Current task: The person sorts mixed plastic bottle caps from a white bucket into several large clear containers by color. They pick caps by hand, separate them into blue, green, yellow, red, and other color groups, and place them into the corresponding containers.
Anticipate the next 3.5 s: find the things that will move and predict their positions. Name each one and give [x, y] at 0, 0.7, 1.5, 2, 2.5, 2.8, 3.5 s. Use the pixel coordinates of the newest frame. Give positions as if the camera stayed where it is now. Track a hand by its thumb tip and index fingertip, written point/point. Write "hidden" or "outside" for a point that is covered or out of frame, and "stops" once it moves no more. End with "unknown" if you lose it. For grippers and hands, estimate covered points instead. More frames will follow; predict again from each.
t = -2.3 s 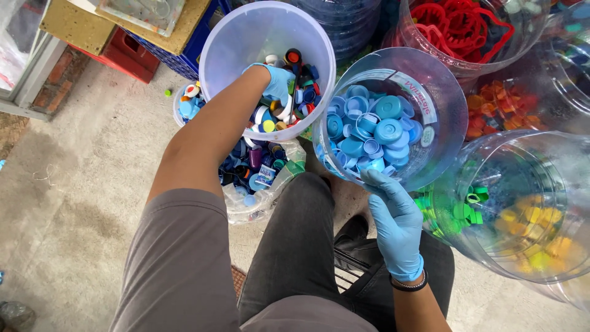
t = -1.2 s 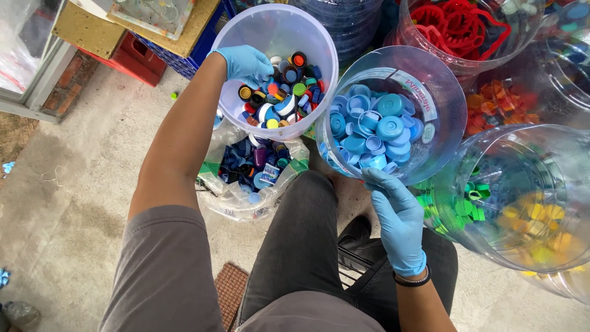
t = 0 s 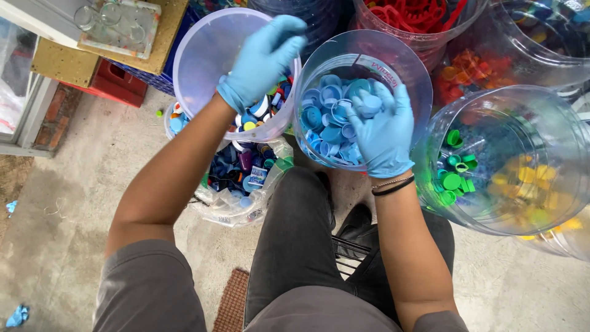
green bottle cap: hidden hidden [367, 155] [491, 166] [457, 184] stops
left hand: [300, 40]/[304, 21] [275, 98]/[277, 90] [383, 164]/[381, 159] [321, 162]/[330, 157] [229, 143]/[234, 144] [245, 105]/[244, 100] [236, 78]/[245, 82]
right hand: [401, 85]/[375, 85] [392, 97]/[386, 84] [378, 164]/[404, 139] [488, 180]/[524, 156] [512, 181]/[540, 163] [509, 193]/[531, 173] [421, 211]/[431, 191]

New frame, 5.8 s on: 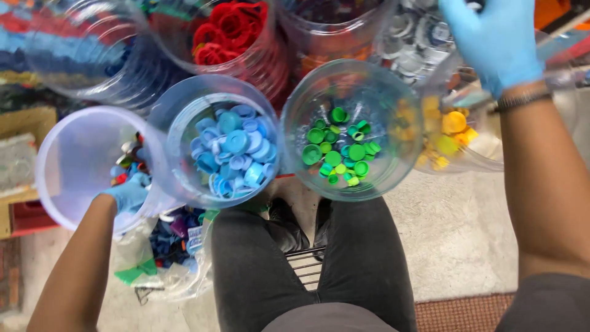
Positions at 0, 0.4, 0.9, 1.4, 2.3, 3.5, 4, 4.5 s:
navy and white printed lid: hidden hidden hidden hidden [119, 147] [350, 70] outside hidden
large teal lid: hidden hidden hidden hidden hidden [154, 173] [166, 179] [183, 175]
left hand: [155, 191]/[150, 184] [165, 205]/[159, 201] [158, 188]/[166, 183] [137, 181]/[149, 181] [83, 137]/[114, 132] [114, 170]/[140, 151] [143, 172]/[168, 163] [170, 168]/[190, 161]
right hand: [438, 5]/[442, 6] [342, 151]/[327, 121] [269, 210]/[258, 183] [239, 213]/[229, 187] [129, 198]/[114, 151] [326, 93]/[354, 28] outside unknown

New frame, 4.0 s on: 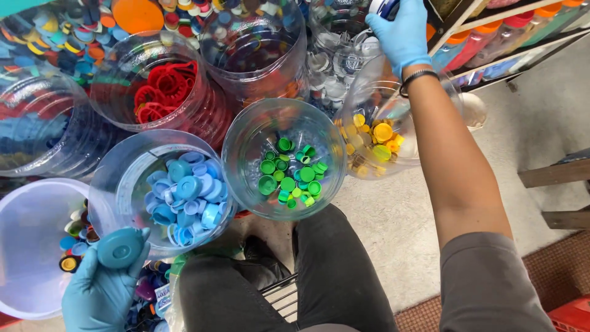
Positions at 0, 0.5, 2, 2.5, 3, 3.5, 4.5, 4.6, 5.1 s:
large teal lid: [121, 248] [138, 240] [206, 207] stops
large blue lid: hidden hidden hidden [100, 229] [65, 237] hidden hidden hidden hidden
left hand: [90, 247]/[118, 231] [117, 236]/[139, 225] [127, 231]/[110, 211] [116, 234]/[103, 229] [99, 232]/[58, 224] [144, 203]/[103, 181] [90, 242]/[93, 234] [94, 244]/[94, 237] [72, 231]/[87, 228]

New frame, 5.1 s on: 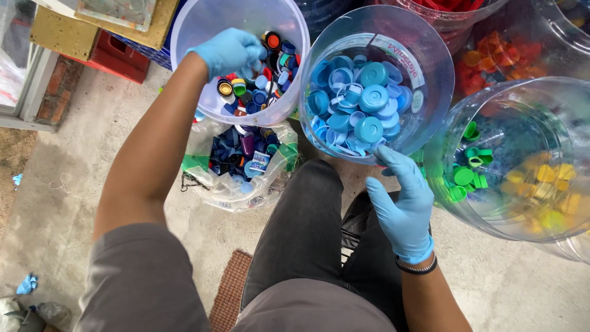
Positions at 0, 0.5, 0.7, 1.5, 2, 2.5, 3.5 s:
left hand: [254, 54]/[261, 61] [333, 91]/[349, 52] [336, 101]/[352, 64] [262, 85]/[260, 80] [263, 56]/[267, 52] [351, 108]/[353, 71] [256, 72]/[257, 59]
right hand: [370, 176]/[382, 148] [316, 106]/[334, 70] [326, 100]/[333, 82] [364, 110]/[373, 87] [358, 112]/[367, 90] [362, 88]/[369, 55] [370, 117]/[373, 95]

